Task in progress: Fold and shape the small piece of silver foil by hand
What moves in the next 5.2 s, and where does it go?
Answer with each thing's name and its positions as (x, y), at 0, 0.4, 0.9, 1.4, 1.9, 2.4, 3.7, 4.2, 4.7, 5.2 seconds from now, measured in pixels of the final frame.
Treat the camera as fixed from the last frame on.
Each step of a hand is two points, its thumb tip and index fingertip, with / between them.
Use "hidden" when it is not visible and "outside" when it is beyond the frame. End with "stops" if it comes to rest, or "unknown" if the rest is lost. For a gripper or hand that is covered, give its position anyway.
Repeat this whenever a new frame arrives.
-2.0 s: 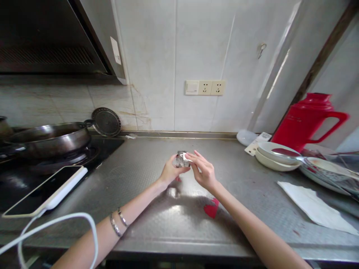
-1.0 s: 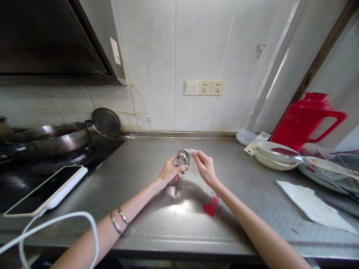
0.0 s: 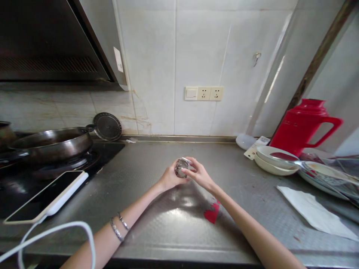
small white wipe: (190, 158) (190, 159) (183, 160) (184, 161) (185, 160) (181, 163) (187, 160) (182, 162) stops
right hand: (183, 170)/(182, 160) (191, 160)/(188, 160) (189, 166)/(183, 162) (190, 167)/(184, 163) (192, 166)/(186, 162) (190, 168)/(183, 165) (193, 165)/(186, 161) (190, 170)/(182, 165) (189, 170)/(181, 165) (190, 173)/(180, 168)

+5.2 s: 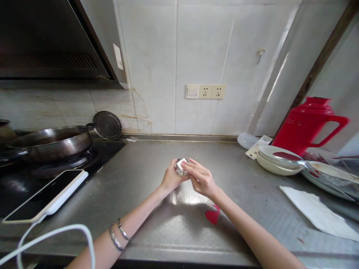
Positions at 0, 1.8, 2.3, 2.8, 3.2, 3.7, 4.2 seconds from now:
left hand: (192, 175)/(183, 164) (190, 176)/(182, 166) (192, 177)/(184, 164) (189, 165)/(187, 165) (191, 179)/(179, 155) (190, 180)/(182, 161) (191, 183)/(184, 162)
right hand: (191, 173)/(181, 167) (191, 174)/(179, 169) (193, 167)/(185, 163) (184, 180)/(182, 157) (185, 171)/(187, 157) (183, 171)/(183, 163) (190, 160)/(187, 164)

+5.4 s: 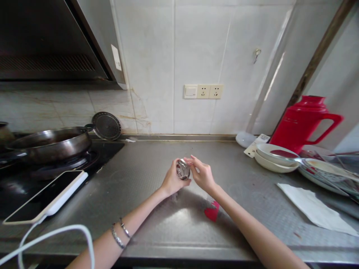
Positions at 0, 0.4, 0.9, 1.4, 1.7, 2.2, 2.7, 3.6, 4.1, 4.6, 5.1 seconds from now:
small shiny silvery object: (183, 169) (184, 170) (182, 169) (182, 167) (180, 167) (180, 166) (181, 169) (181, 165) (180, 164) (177, 162) (182, 163)
small white wipe: (187, 160) (186, 160) (183, 162) (185, 160) (183, 163) (178, 170) (179, 169) (184, 163) (184, 163) hidden hidden
left hand: (190, 181)/(182, 161) (192, 182)/(185, 162) (193, 179)/(186, 163) (193, 174)/(186, 167) (192, 174)/(185, 167) (190, 178)/(182, 163) (190, 178)/(184, 166) (191, 172)/(184, 164) (189, 171)/(183, 163) (185, 163)/(182, 163) (189, 173)/(187, 161)
right hand: (190, 164)/(183, 162) (191, 163)/(184, 162) (190, 166)/(183, 163) (191, 166)/(184, 163) (189, 170)/(182, 166) (185, 175)/(176, 171) (187, 175)/(178, 172) (191, 170)/(183, 166) (191, 167)/(184, 163) (179, 179)/(180, 156) (182, 174)/(184, 154)

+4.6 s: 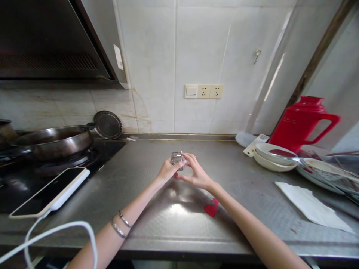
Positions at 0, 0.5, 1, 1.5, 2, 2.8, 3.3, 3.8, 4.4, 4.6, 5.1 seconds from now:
small shiny silvery object: (177, 160) (183, 161) (181, 162) (182, 165) (183, 166) (183, 169) (184, 170) (183, 169) (183, 166) (183, 166) (182, 163)
small white wipe: hidden hidden hidden hidden (187, 156) (181, 164) (181, 165) (180, 166) (184, 161) stops
left hand: (185, 161)/(183, 161) (189, 171)/(187, 160) (189, 174)/(180, 156) (192, 176)/(183, 160) (192, 176)/(184, 160) (192, 181)/(188, 160) (193, 180)/(189, 161) (194, 178)/(189, 161) (193, 176)/(187, 162) (192, 175)/(186, 162) (191, 171)/(186, 161)
right hand: (179, 177)/(181, 154) (182, 171)/(184, 152) (183, 165)/(181, 156) (190, 157)/(185, 156) (191, 159)/(185, 157) (189, 167)/(181, 165) (189, 168)/(181, 165) (189, 169)/(180, 166) (191, 165)/(183, 162) stops

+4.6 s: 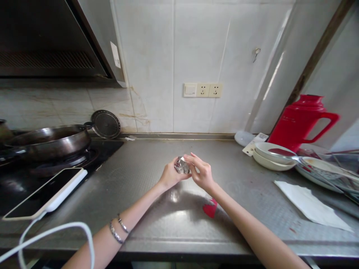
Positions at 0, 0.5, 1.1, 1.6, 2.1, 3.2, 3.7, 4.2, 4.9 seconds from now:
left hand: (191, 175)/(185, 162) (190, 171)/(185, 161) (189, 168)/(185, 161) (188, 173)/(183, 164) (189, 174)/(185, 163) (190, 178)/(179, 150) (190, 176)/(183, 157) (191, 179)/(184, 160) (190, 177)/(183, 162)
right hand: (190, 164)/(182, 160) (190, 165)/(183, 160) (190, 167)/(182, 162) (188, 170)/(177, 167) (189, 169)/(178, 165) (180, 167)/(181, 154) (185, 166)/(178, 160) (186, 166)/(178, 163) (188, 166)/(179, 162)

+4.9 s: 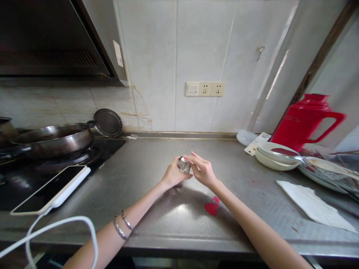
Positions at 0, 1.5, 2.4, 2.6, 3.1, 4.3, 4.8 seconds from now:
small shiny silvery object: (184, 165) (183, 162) (182, 164) (181, 163) (181, 161) (184, 160) (179, 154)
small white wipe: (183, 159) (184, 159) (180, 163) (177, 167) (179, 165) (186, 150) (179, 157)
left hand: (192, 176)/(185, 161) (195, 171)/(188, 164) (191, 174)/(186, 164) (189, 173)/(184, 163) (191, 170)/(188, 164) (182, 146)/(190, 159) (174, 144)/(182, 154)
right hand: (191, 164)/(181, 161) (192, 165)/(184, 160) (190, 169)/(179, 165) (187, 172)/(175, 169) (189, 171)/(179, 166) (190, 161)/(185, 149) (185, 166)/(176, 157)

